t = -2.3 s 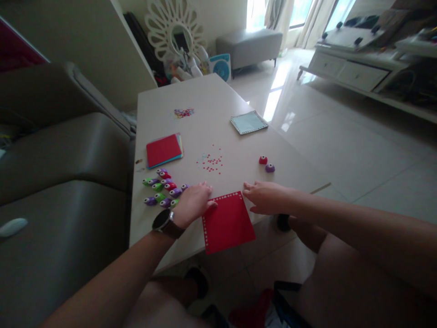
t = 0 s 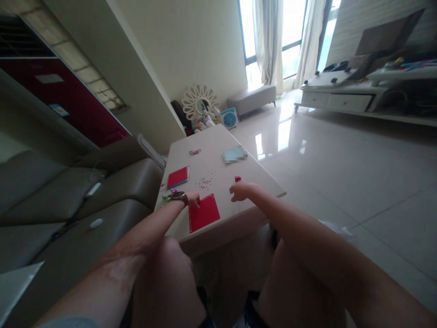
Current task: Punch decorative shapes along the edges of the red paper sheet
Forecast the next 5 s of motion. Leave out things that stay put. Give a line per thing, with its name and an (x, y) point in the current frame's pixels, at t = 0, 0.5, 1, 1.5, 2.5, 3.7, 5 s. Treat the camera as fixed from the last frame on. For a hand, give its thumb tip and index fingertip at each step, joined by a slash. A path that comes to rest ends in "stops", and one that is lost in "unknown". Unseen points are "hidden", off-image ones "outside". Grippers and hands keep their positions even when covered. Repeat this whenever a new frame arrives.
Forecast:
purple craft punch: (240, 183) (240, 183) (240, 183) (240, 183) (223, 189) (220, 193) (217, 195)
right hand: (234, 203)/(232, 197) (239, 199)/(238, 195) (256, 189)/(257, 190) (252, 187)/(252, 186) (227, 189)/(222, 188) (221, 195)/(220, 194) (215, 193)/(219, 194)

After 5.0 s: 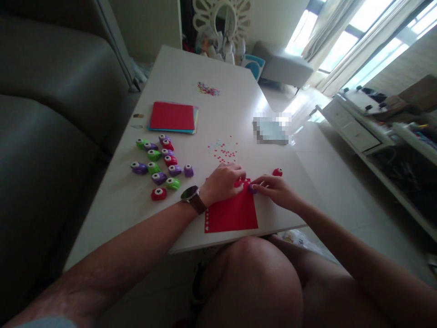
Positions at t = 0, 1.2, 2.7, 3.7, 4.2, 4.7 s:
purple craft punch: (252, 189) (252, 189) (269, 184) (267, 186) (208, 193) (186, 183)
left hand: (242, 184)/(242, 184) (247, 194)/(252, 192) (295, 261)/(299, 266) (292, 260)/(299, 267) unknown
right hand: (253, 186)/(251, 187) (253, 190)/(254, 187) (268, 187)/(268, 182) (269, 189)/(263, 185) (214, 195)/(206, 194) (193, 182)/(185, 176)

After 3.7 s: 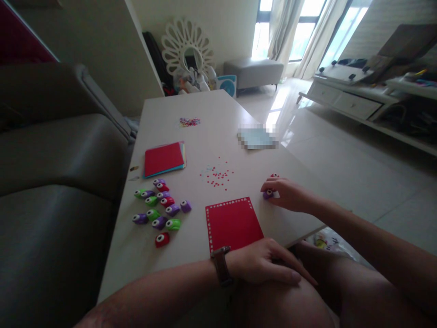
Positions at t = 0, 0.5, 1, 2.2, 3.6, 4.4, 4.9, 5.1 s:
purple craft punch: (268, 194) (208, 224) (185, 220) stops
red craft punch: (274, 177) (274, 177) (274, 177) (274, 179) (258, 203) stops
right hand: (271, 198)/(263, 196) (213, 226)/(204, 227) (190, 218)/(181, 215) (279, 194)/(269, 175) (261, 208)/(258, 205) (260, 210)/(256, 208) stops

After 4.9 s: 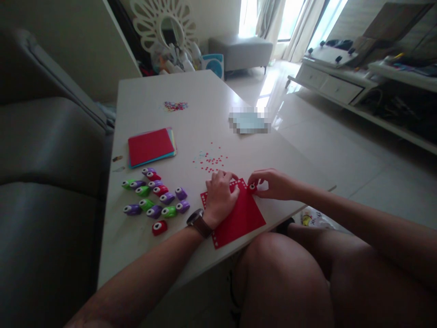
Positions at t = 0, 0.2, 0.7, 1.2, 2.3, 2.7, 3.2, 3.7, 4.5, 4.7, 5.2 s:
red craft punch: (253, 186) (252, 187) (249, 188) (252, 191) (252, 189) (252, 190) (251, 190) (261, 183) (269, 178) (269, 179) hidden
left hand: (236, 185)/(237, 181) (236, 185)/(237, 182) (237, 187)/(240, 185) (238, 187)/(239, 187) (251, 187)/(241, 191) (252, 189)/(241, 187) (251, 188)/(239, 184) (239, 184)/(240, 185) (236, 186)/(238, 182) (233, 187)/(239, 182) (230, 185)/(234, 190)
right hand: (257, 192)/(250, 190) (255, 193)/(250, 191) (248, 189)/(249, 189) (250, 193)/(250, 193) (248, 193)/(248, 192) (252, 193)/(250, 191) (252, 192)/(252, 190) (257, 182)/(256, 179) (267, 181)/(263, 179) (267, 180)/(262, 177) (260, 191)/(252, 198)

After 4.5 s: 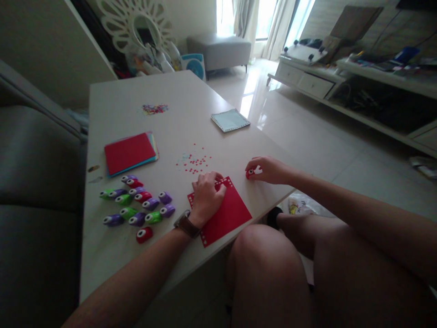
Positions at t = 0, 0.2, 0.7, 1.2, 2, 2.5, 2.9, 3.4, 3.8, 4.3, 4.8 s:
red paper sheet with punched edges: (220, 211) (220, 211) (221, 213) (221, 213) (221, 213) (224, 205) (225, 199) stops
red craft punch: (251, 173) (250, 174) hidden hidden (251, 174) (242, 166) (233, 162) (255, 164) (250, 167) (191, 188) (172, 197)
left hand: (221, 185)/(223, 181) (218, 185)/(224, 181) (214, 184)/(219, 189) (214, 186)/(218, 191) (223, 186)/(224, 189) (234, 194)/(232, 198) (233, 195)/(233, 196) (232, 192)/(233, 193) (234, 196)/(235, 197) (245, 218)/(239, 220) (243, 218)/(232, 222)
right hand: (250, 177)/(246, 175) (250, 175)/(245, 174) (244, 187)/(237, 194) (243, 184)/(236, 189) (251, 178)/(239, 174) (243, 171)/(240, 170) (234, 163)/(232, 166) (254, 170)/(253, 168) (253, 171)/(249, 168) (193, 191)/(188, 191) (218, 181)/(218, 182)

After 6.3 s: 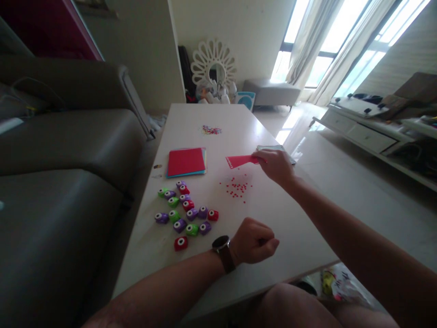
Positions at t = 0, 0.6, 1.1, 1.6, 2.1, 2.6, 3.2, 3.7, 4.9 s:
red paper sheet with punched edges: (244, 160) (251, 161) (242, 167) (251, 160) (249, 173) (239, 180) (245, 189) (240, 178) (246, 167)
right hand: (257, 155)/(251, 157) (264, 156)/(256, 156) (254, 164)/(247, 165) (266, 154)/(257, 154) (257, 170)/(254, 174) (250, 173)/(244, 177) (259, 172)/(250, 175) (251, 166)/(243, 171) (256, 166)/(257, 163)

